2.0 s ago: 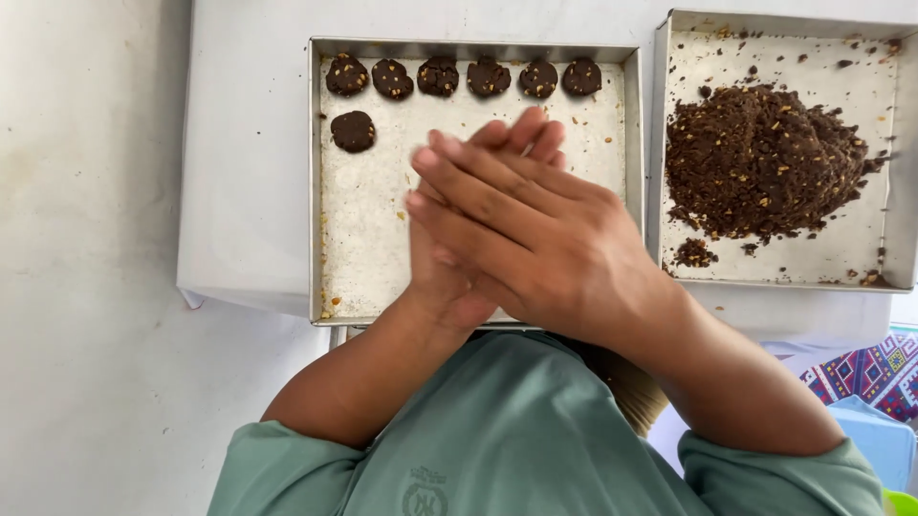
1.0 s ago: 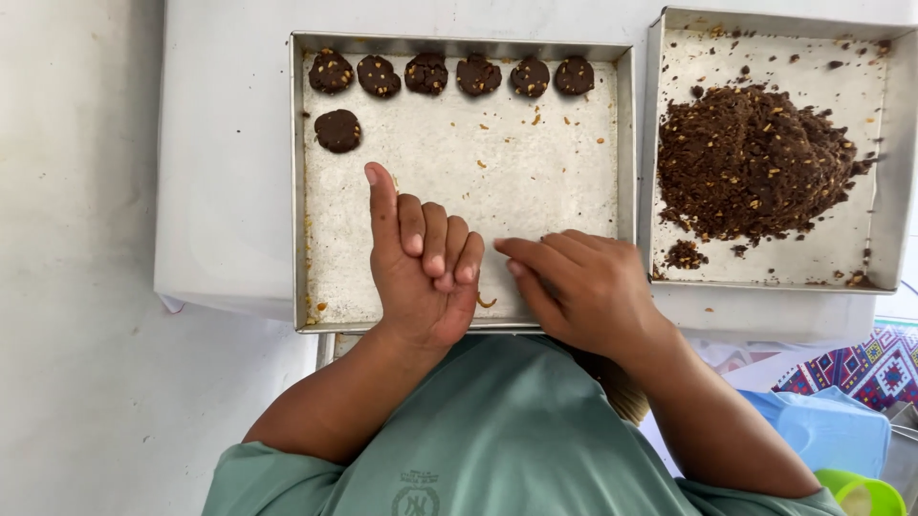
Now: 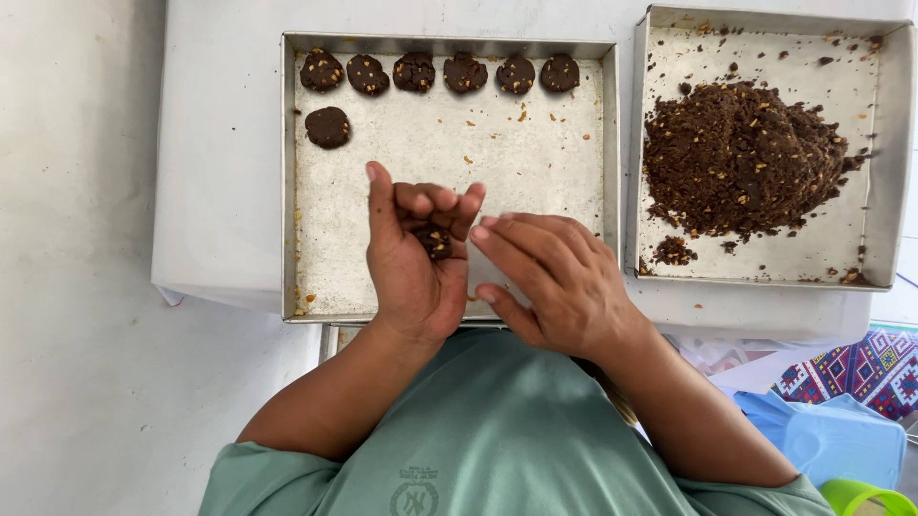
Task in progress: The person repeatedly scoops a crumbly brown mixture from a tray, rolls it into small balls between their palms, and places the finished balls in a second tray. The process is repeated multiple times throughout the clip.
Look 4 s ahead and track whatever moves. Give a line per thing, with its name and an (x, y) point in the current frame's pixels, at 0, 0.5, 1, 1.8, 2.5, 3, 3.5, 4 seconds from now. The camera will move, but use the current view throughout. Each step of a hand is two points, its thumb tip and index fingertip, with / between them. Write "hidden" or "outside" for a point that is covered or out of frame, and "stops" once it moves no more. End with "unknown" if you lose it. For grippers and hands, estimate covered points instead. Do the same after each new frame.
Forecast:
nutty chocolate dough ball: (435, 241) (450, 244) (454, 245) (473, 261) (463, 253) (446, 257) (440, 258) (444, 250)
left hand: (369, 171)/(423, 211) (366, 172)/(459, 114) (417, 167)/(493, 128) (434, 167)/(526, 140) (388, 172)/(483, 122) (375, 175)/(465, 113) (385, 179)/(472, 120) (387, 168)/(483, 116)
right hand: (478, 287)/(474, 234) (490, 316)/(473, 246) (489, 307)/(471, 235) (480, 263)/(467, 233) (473, 262)/(468, 229) (476, 281)/(468, 250) (473, 314)/(451, 265) (470, 349)/(458, 271)

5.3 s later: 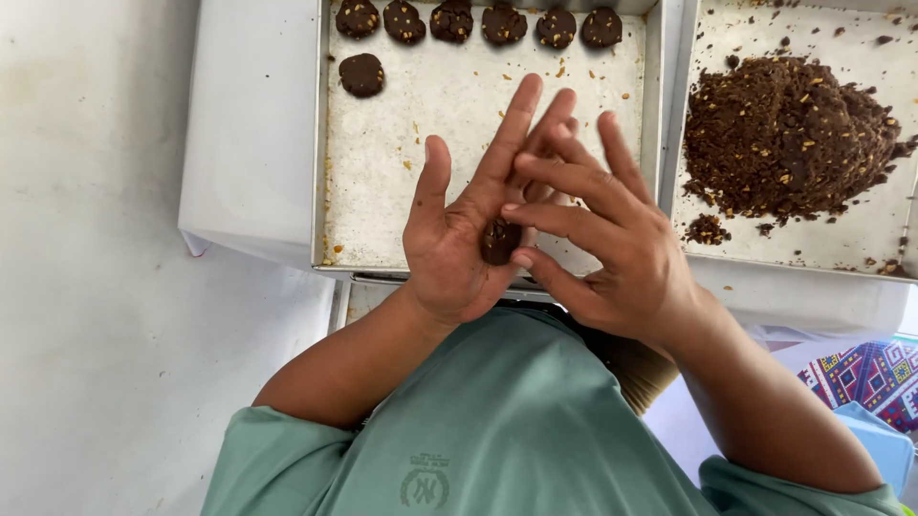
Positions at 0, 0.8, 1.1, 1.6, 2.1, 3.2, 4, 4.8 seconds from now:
nutty chocolate dough ball: (499, 239) (416, 128) (391, 75) (374, 76) (419, 76) (402, 74) stops
left hand: (433, 144)/(538, 84) (206, 182)/(271, 72) (175, 194)/(235, 100) (354, 112)/(348, 82) (413, 87)/(421, 62) (412, 97)/(396, 62) (379, 103)/(364, 61) (355, 57)/(352, 41)
right hand: (517, 245)/(509, 207) (431, 137)/(442, 102) (405, 81)/(406, 49) (436, 116)/(422, 47) (497, 177)/(481, 139) (504, 176)/(488, 153) stops

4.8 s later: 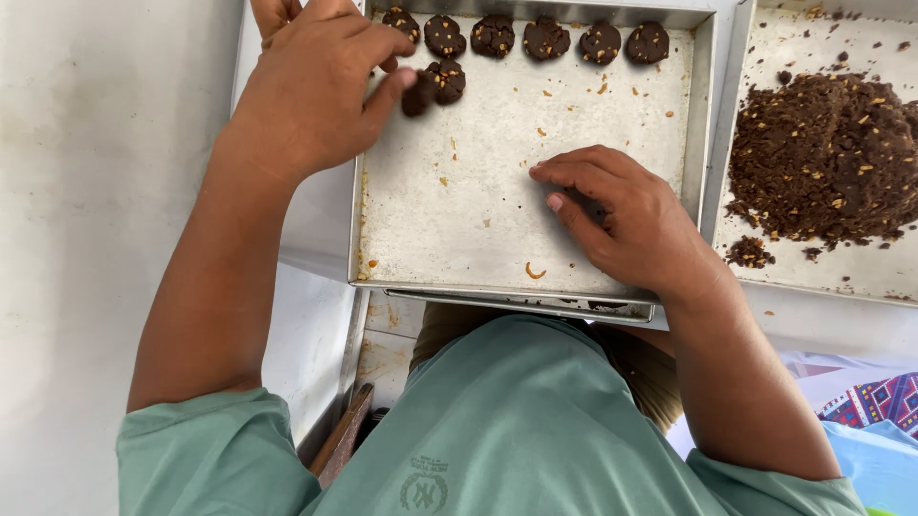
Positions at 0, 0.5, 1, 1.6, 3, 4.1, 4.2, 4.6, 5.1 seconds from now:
smooth chocolate dough ball: (416, 93) (406, 81) stops
left hand: (405, 72)/(403, 56) (396, 91)/(396, 79) (403, 90)/(390, 96) (454, 163)/(444, 101) (478, 226)/(468, 193) stops
right hand: (553, 198)/(535, 174) (552, 197)/(536, 175) (557, 200)/(539, 178) (637, 239)/(635, 202) (873, 121)/(892, 93) outside (879, 239)/outside outside outside

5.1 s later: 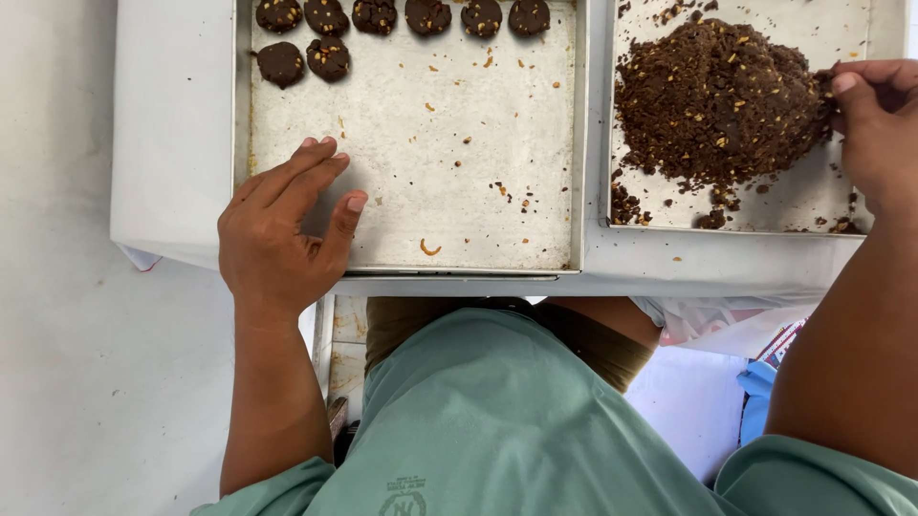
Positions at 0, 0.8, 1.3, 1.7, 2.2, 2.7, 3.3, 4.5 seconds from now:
clump of crumbly chocolate dough: hidden hidden hidden hidden (649, 199) (679, 198) stops
right hand: (842, 75)/(841, 71) (733, 203)/(726, 195) (626, 188)/(622, 162) (618, 193)/(610, 166) (618, 215)/(614, 193) (683, 198)/(658, 189) (652, 196)/(650, 190) (654, 203)/(651, 209)

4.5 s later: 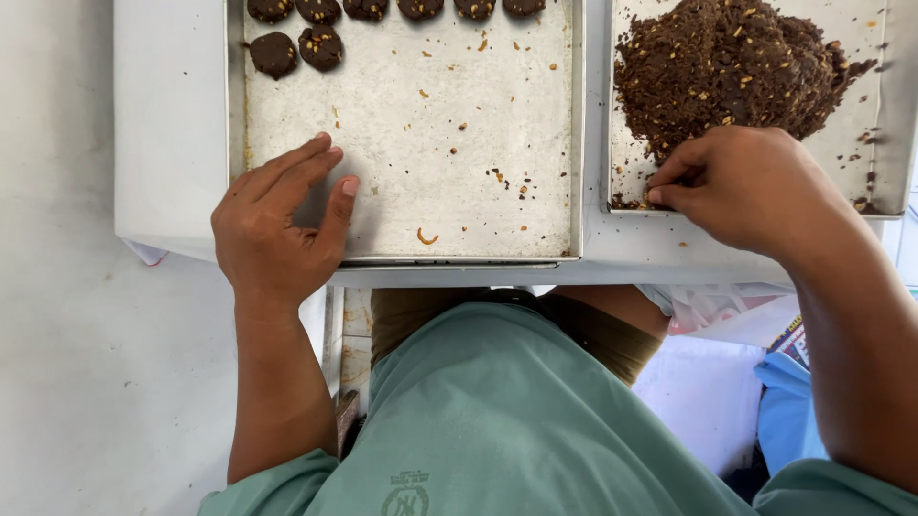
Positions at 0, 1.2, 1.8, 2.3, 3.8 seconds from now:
clump of crumbly chocolate dough: (687, 179) hidden (470, 155) hidden (374, 99)
left hand: (346, 174)/(335, 156) (489, 97)/(588, 90) (413, 106)/(468, 144) (315, 99)/(373, 199) (288, 0)/(402, 22)
right hand: (655, 189)/(653, 196) (531, 195)/(515, 178) (500, 176)/(470, 180) (686, 178)/(688, 172) (511, 126)/(496, 112)

